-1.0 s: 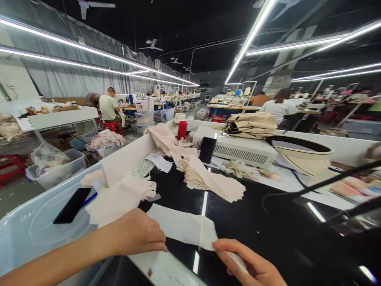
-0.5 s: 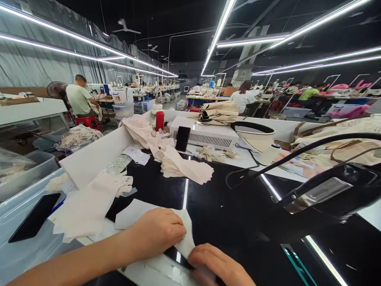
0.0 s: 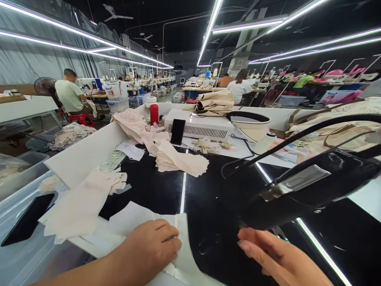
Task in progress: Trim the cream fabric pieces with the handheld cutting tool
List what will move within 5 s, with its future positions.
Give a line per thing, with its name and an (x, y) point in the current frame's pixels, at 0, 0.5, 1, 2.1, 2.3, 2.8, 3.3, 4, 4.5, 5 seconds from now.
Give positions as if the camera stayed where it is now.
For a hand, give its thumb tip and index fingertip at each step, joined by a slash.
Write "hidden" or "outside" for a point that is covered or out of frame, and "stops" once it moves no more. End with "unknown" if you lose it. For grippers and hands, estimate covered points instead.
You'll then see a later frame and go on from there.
black handheld cutting tool: (304, 187) (279, 171) (252, 180) (247, 182) (247, 182) (250, 183) (246, 183) (241, 183) (275, 200) (262, 203)
cream fabric piece: (158, 234) (162, 238) (158, 238) (154, 237) (153, 237) (153, 237) (152, 236) (152, 237) (144, 219) (145, 217)
left hand: (177, 245)/(179, 247) (188, 241)/(193, 248) (187, 240)/(194, 247) (195, 245)/(200, 241) (194, 244)/(200, 240) (195, 244)/(199, 241) (194, 239)/(200, 239) (192, 240)/(198, 242) (169, 217)/(177, 211) (198, 261)/(197, 245)

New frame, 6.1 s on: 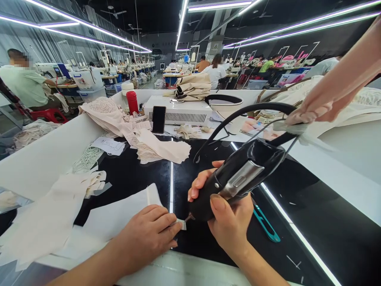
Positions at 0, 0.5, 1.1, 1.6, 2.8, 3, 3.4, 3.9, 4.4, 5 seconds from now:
black handheld cutting tool: (236, 180) (242, 187) (251, 190) (249, 188) (231, 177) (228, 177) (240, 180) (236, 180) (230, 186) (244, 191)
left hand: (181, 239)/(182, 224) (180, 238)/(181, 226) (168, 235)/(171, 226) (171, 230)/(172, 219) (177, 241)/(179, 225) (175, 239)/(178, 224) (172, 237)/(175, 223) stops
right hand: (211, 190)/(214, 167) (216, 199)/(218, 173) (219, 205)/(221, 177) (219, 199)/(221, 174) (202, 186)/(211, 165) (199, 183)/(209, 165) (212, 187)/(219, 166) (207, 185)/(215, 167) (200, 196)/(207, 173) (212, 197)/(219, 174)

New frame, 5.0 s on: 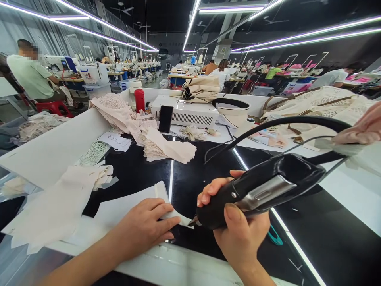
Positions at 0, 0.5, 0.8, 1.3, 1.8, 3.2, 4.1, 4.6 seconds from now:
black handheld cutting tool: (257, 192) (254, 180) (249, 169) (232, 172) (217, 168) (218, 170) (229, 169) (233, 173)
cream fabric piece: (137, 205) (151, 201) (160, 213) (159, 226) (157, 223) (156, 222) stops
left hand: (172, 233)/(178, 220) (159, 213)/(167, 209) (162, 219)/(169, 224) (175, 221)/(183, 204) (170, 220)/(177, 205) (168, 219)/(171, 206) (159, 215)/(166, 220) (156, 193)/(167, 192)
right hand: (224, 196)/(231, 175) (221, 181)/(231, 167) (221, 170)/(232, 159) (209, 174)/(216, 168) (196, 172)/(202, 170) (196, 175)/(202, 171) (205, 174)/(210, 168) (208, 176)/(214, 163)

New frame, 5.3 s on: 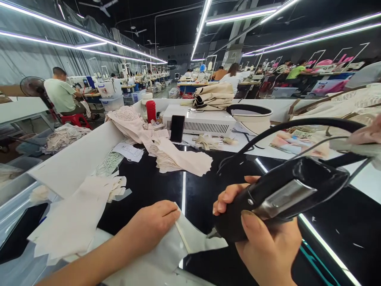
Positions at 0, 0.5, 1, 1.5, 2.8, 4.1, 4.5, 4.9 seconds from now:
black handheld cutting tool: (277, 200) (220, 166) (219, 168) (229, 175) (229, 181) (283, 206) (268, 199) (257, 193)
cream fabric piece: (167, 248) (170, 248) (169, 248) (170, 249) (170, 246) (170, 232) stops
left hand: (170, 217)/(180, 217) (171, 218)/(182, 218) (172, 217)/(181, 219) (172, 217)/(181, 217) (178, 228)/(186, 229) (189, 241)/(200, 244) (189, 243)/(198, 244) (185, 240)/(199, 240)
right hand: (241, 202)/(246, 182) (194, 169)/(203, 165) (194, 171)/(202, 166) (202, 178)/(209, 173) (203, 184)/(212, 178) (247, 209)/(260, 193) (236, 202)/(245, 194) (223, 196)/(236, 194)

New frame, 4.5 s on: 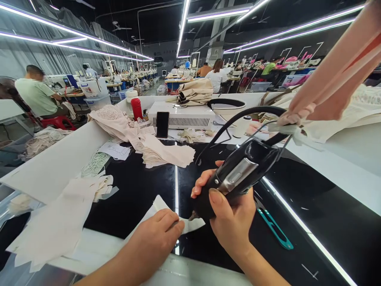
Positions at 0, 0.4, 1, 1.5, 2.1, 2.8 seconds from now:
black handheld cutting tool: (235, 179) (227, 175) (210, 174) (250, 165) (299, 153) (299, 153)
cream fabric piece: (158, 222) (158, 222) (158, 222) (174, 220) (176, 158) (169, 151)
left hand: (176, 228)/(184, 228) (172, 226)/(184, 225) (171, 227)/(183, 226) (179, 212)/(178, 213) (162, 135)/(165, 133) (139, 146)/(137, 143)
right hand: (206, 183)/(215, 177) (197, 181)/(207, 177) (188, 177)/(196, 172) unknown

